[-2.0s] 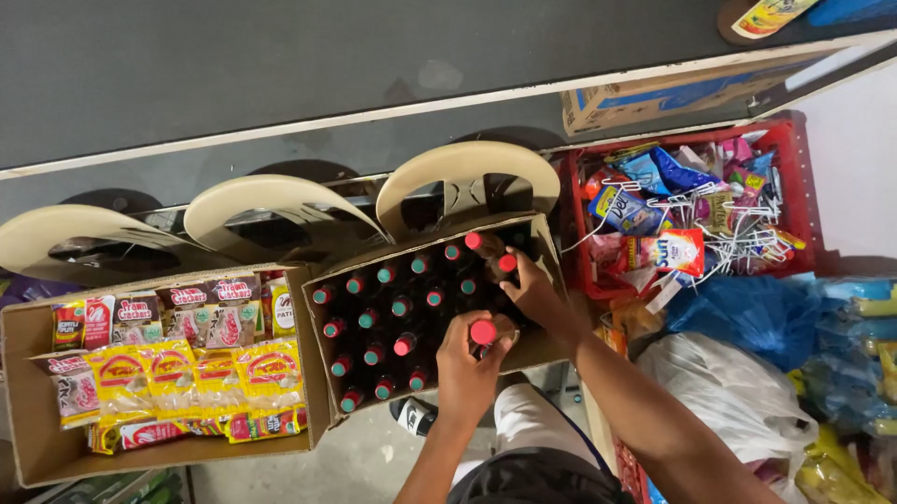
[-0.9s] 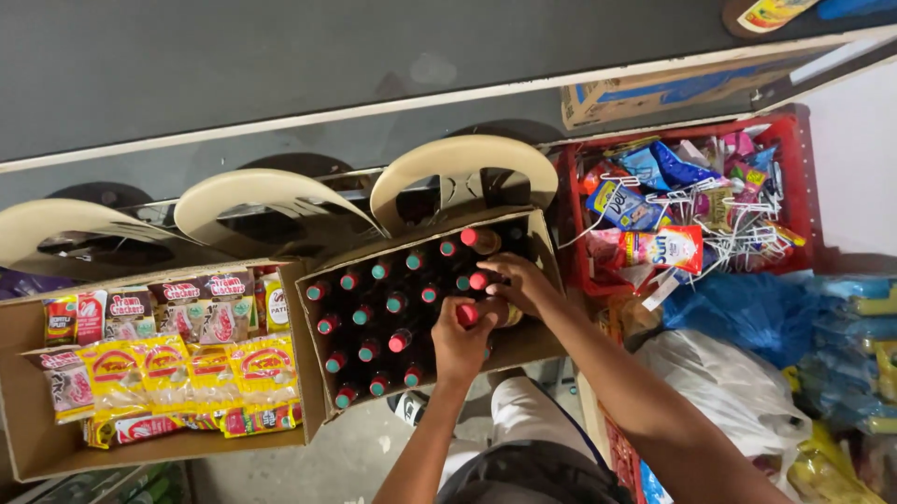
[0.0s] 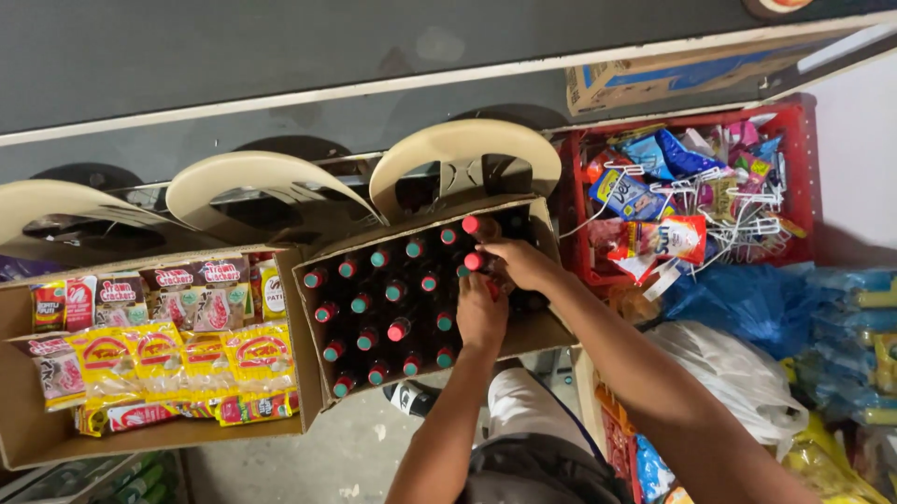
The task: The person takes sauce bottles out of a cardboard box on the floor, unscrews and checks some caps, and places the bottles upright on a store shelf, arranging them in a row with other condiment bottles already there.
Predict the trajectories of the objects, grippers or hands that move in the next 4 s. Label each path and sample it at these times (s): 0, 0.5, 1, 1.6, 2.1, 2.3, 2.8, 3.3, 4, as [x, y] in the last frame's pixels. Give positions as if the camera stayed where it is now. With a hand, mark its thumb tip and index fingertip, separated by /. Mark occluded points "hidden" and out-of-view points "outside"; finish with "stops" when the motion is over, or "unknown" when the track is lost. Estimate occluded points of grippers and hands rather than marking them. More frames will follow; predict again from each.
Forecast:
left hand: [500, 289]/[485, 278] [503, 284]/[484, 271] [493, 286]/[467, 278] [473, 293]/[453, 279] [451, 361]/[438, 347] [423, 394]/[413, 379] [334, 468]/[322, 451] [262, 501]/[251, 482] [257, 386]/[238, 370]
right hand: [494, 264]/[477, 246] [503, 263]/[476, 238] [487, 263]/[470, 239] [513, 255]/[501, 238] [490, 347]/[481, 330] [472, 366]/[466, 348] [373, 435]/[370, 411] [274, 491]/[264, 465] [224, 414]/[216, 384]

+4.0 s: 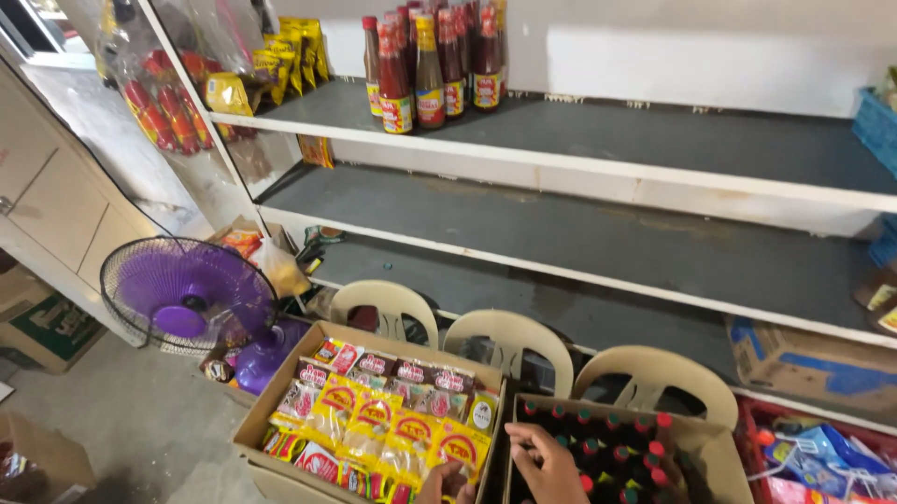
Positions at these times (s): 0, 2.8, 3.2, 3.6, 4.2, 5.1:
brown sauce bottle with red cap: [376, 73] [369, 85] [334, 81] [331, 91] [332, 100] [328, 209]
brown sauce bottle with red cap: hidden outside outside [311, 25] [316, 57] [149, 103]
left hand: [470, 480]/[455, 463] [360, 289]/[359, 285] [262, 93]/[267, 90] [345, 16]/[347, 1] [359, 34]/[353, 13] [247, 148]/[249, 115]
right hand: [514, 446]/[511, 426] [326, 46]/[323, 15] [281, 55]/[278, 31] [284, 72]/[283, 52] [296, 107]/[291, 85] [295, 184]/[311, 159]

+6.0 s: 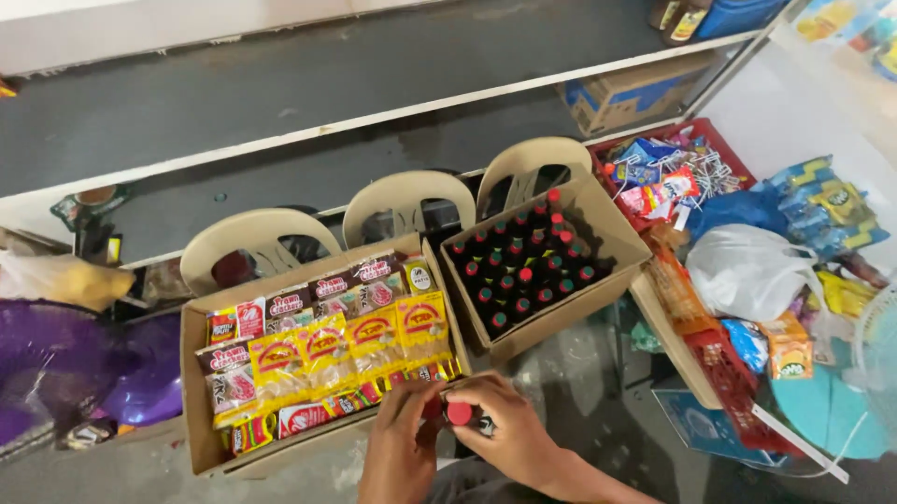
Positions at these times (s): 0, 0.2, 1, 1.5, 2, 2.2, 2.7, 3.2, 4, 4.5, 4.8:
brown sauce bottle with red cap: [458, 414] [474, 432] [571, 304] [655, 214] [618, 234] [617, 237] [630, 230] [634, 247] [631, 242] [629, 249] [610, 250]
brown sauce bottle with red cap: [432, 412] [448, 430] [541, 301] [634, 204] [629, 194] [625, 195] [620, 202] [608, 247] [591, 262] [585, 255] [585, 255]
left hand: [432, 425]/[439, 385] [446, 440]/[457, 402] [541, 319]/[544, 292] [635, 228]/[626, 211] [633, 211]/[617, 201] [629, 210]/[613, 201] [627, 210]/[610, 205] [621, 258]/[605, 260] [603, 288]/[601, 281] [606, 288]/[609, 272] [590, 307]/[586, 289]
right hand: [457, 429]/[454, 397] [472, 448]/[467, 416] [555, 334]/[555, 302] [642, 256]/[637, 234] [592, 260]/[588, 254] [588, 258]/[583, 251] [617, 245]/[613, 233] [626, 261]/[625, 256] [612, 268]/[609, 260] [616, 277]/[613, 262] [619, 292]/[612, 277]

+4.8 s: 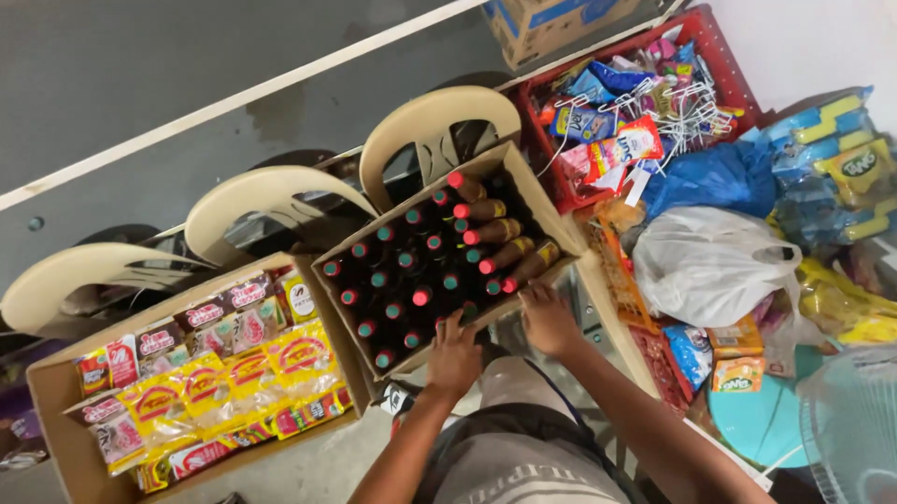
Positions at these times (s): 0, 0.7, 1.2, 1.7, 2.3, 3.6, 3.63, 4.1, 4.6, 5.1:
cardboard box of bottles: [443, 262] [438, 257] [439, 250] [440, 263] [438, 258] [439, 247] [439, 247] [439, 245] [437, 243] [433, 240]
left hand: [477, 349]/[476, 324] [367, 346]/[359, 341] [366, 328]/[360, 334] [363, 342]/[364, 343] [356, 338]/[359, 335] [346, 342]/[344, 333] [347, 342]/[344, 333] [346, 341]/[339, 329] [340, 342]/[333, 335] [338, 336]/[332, 335]
right hand: [524, 312]/[520, 290] [500, 280]/[504, 265] [541, 223]/[554, 208] [547, 222]/[554, 218] [549, 217]/[551, 212] [559, 212]/[565, 204] [559, 212]/[565, 203] [562, 215]/[565, 206] [559, 212]/[567, 202] [563, 212]/[571, 203]

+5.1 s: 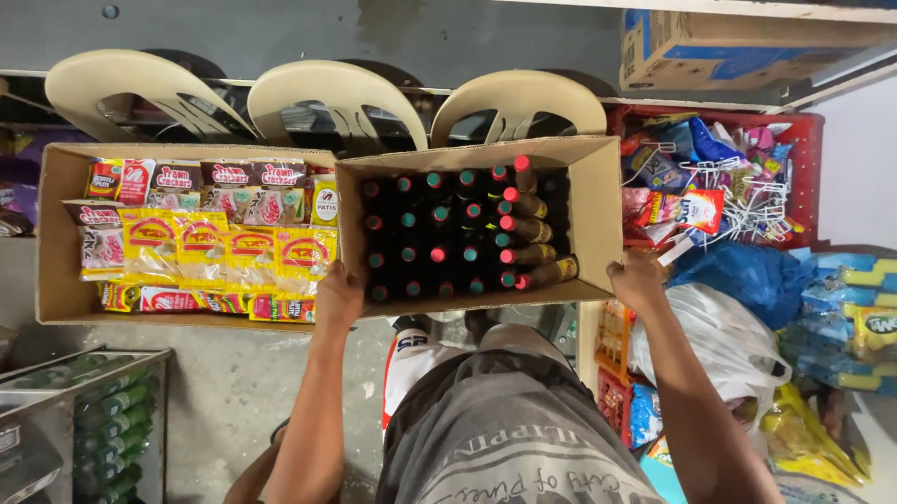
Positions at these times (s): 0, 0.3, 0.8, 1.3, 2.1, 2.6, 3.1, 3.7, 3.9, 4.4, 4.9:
cardboard box of bottles: [476, 230] [480, 228] [477, 236] [504, 216] stops
left hand: [352, 273]/[345, 269] [362, 271]/[348, 272] [339, 281]/[327, 268] [343, 278]/[330, 263] [360, 279]/[351, 265] [343, 291]/[325, 277] [277, 272]/[264, 249] [181, 264]/[174, 242] [176, 276]/[170, 249] [203, 312]/[193, 287] [158, 301]/[151, 275]
right hand: [609, 264]/[619, 259] [608, 268]/[616, 253] [562, 278]/[586, 257] [462, 272]/[479, 249] [456, 259]/[463, 236] [402, 262]/[403, 235] [319, 249]/[320, 219] [207, 252]/[212, 223] [204, 260]/[213, 230] [210, 295]/[216, 262] [155, 281]/[160, 246]

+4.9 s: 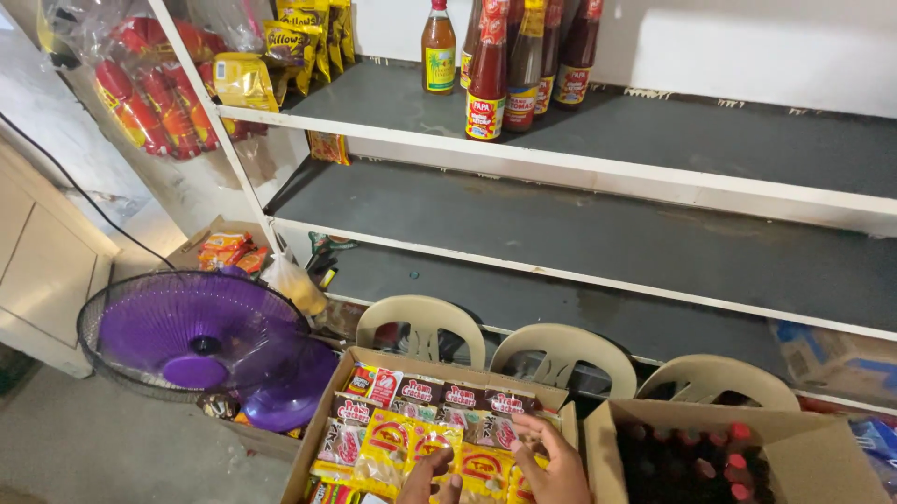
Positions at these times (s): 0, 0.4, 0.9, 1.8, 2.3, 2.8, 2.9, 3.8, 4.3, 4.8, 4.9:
amber bottle with green-yellow label: [439, 49] [439, 49] [439, 49] [410, 43] [398, 54] [384, 60] [377, 68] [436, 370] outside outside outside
brown sauce bottle with red cap: hidden [453, 35] [453, 35] [434, 23] [453, 47] [410, 48] [398, 51] [458, 364] outside outside outside
left hand: [454, 475]/[445, 450] [398, 388]/[397, 369] [329, 160]/[333, 140] [385, 30]/outside [367, 38]/[355, 8] [352, 49]/[342, 23] [345, 50]/[336, 23] [416, 373]/[423, 338] outside outside outside
right hand: [515, 445]/[517, 419] [442, 369]/[447, 343] [365, 215]/[369, 188] [397, 22]/outside [431, 15]/outside [392, 24]/[395, 1] [381, 25]/outside [432, 359]/[447, 325] outside outside outside

